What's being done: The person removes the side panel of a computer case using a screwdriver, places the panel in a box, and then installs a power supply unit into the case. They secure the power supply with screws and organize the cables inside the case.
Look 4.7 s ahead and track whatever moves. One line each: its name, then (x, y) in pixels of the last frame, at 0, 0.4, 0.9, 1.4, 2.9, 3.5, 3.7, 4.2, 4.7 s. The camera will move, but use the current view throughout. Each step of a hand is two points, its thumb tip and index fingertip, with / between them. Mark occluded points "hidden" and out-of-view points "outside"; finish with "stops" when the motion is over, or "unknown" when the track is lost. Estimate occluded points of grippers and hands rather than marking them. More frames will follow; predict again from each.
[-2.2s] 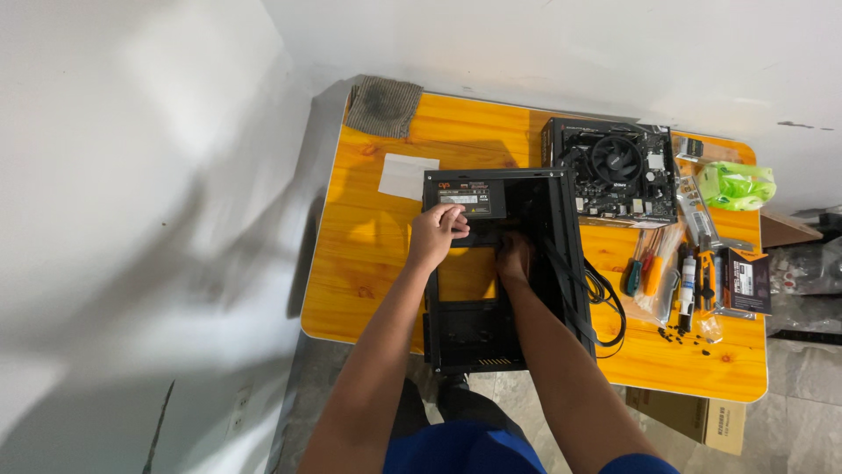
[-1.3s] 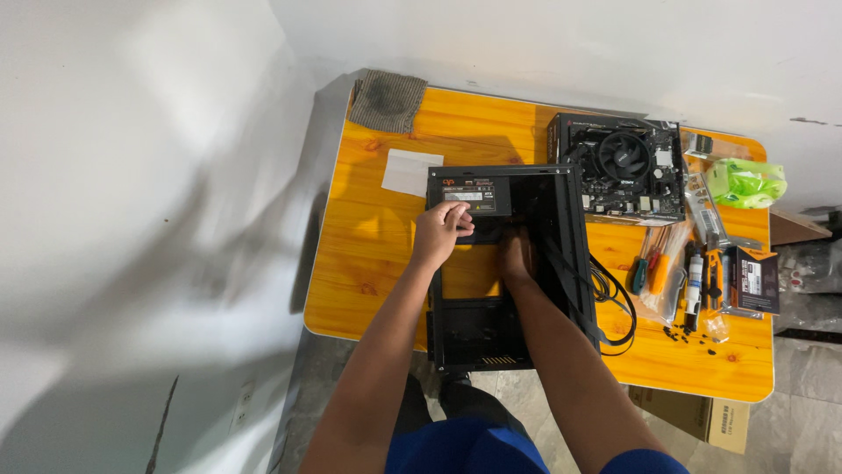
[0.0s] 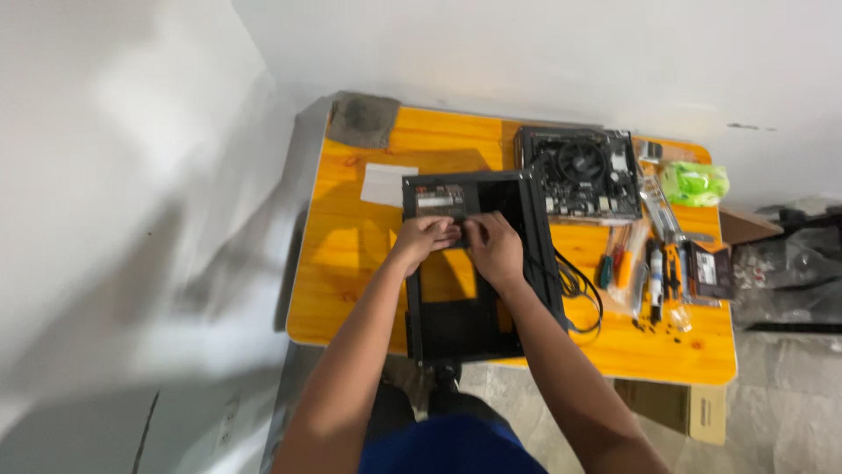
left hand: (443, 221)/(448, 219) (458, 230)/(467, 228) (438, 251)/(451, 230) (439, 260)/(453, 237) stops
right hand: (468, 232)/(469, 227) (461, 244)/(464, 236) (478, 297)/(480, 292) (490, 304)/(486, 297) (497, 312)/(498, 308) (501, 316)/(500, 310) (497, 313)/(497, 310) (494, 313)/(497, 308) (500, 319)/(499, 305)

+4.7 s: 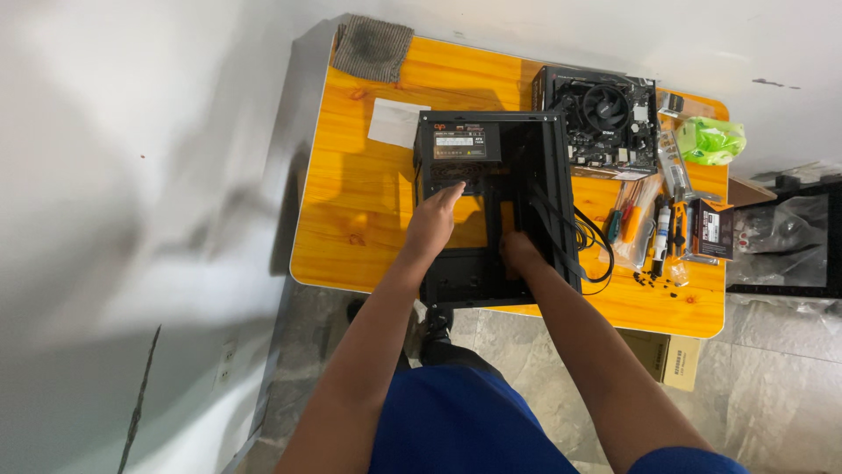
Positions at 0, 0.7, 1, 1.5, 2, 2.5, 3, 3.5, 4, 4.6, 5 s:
small standoff screw: hidden hidden hidden hidden hidden hidden hidden (475, 95) (472, 125) (454, 141) (418, 215)
left hand: (447, 204)/(461, 182) (453, 204)/(465, 185) (453, 205)/(464, 185) (454, 205)/(464, 185) (452, 203)/(462, 185) (445, 204)/(458, 185) (458, 131)/(466, 130) (474, 71)/(492, 64) (463, 102)/(478, 103) (434, 142)/(441, 136) (420, 191)/(416, 190)
right hand: (501, 266)/(501, 253) (499, 258)/(496, 251) (501, 261)/(497, 256) (499, 264)/(500, 260) (493, 261)/(497, 258) (487, 263)/(489, 260) (480, 161)/(482, 159) (481, 114)/(479, 97) (481, 128)/(478, 124) (460, 145)/(455, 143) (412, 218)/(411, 215)

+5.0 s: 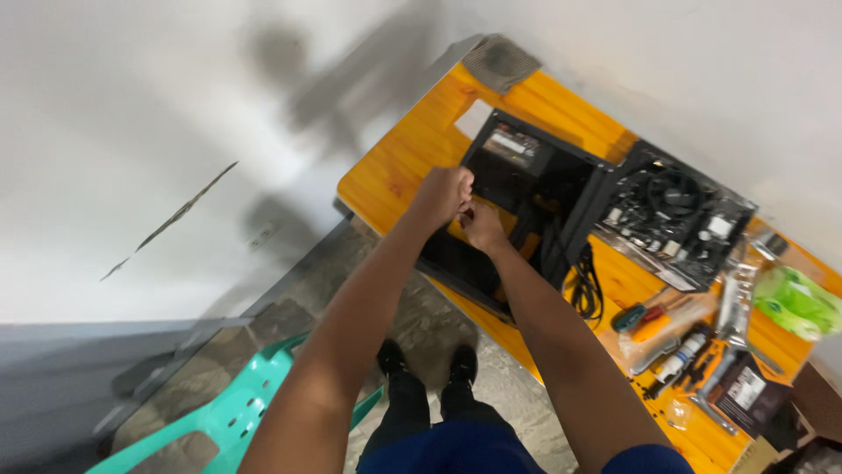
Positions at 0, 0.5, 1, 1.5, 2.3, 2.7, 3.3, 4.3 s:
left hand: (470, 185)/(469, 184) (441, 225)/(458, 207) (440, 220)/(455, 200) (440, 208)/(457, 189) (447, 206)/(461, 192) (435, 213)/(458, 193) stops
right hand: (457, 214)/(458, 212) (436, 232)/(433, 225) (430, 232)/(426, 228) (433, 231)/(429, 226) (438, 233)/(429, 224) (441, 239)/(433, 236) stops

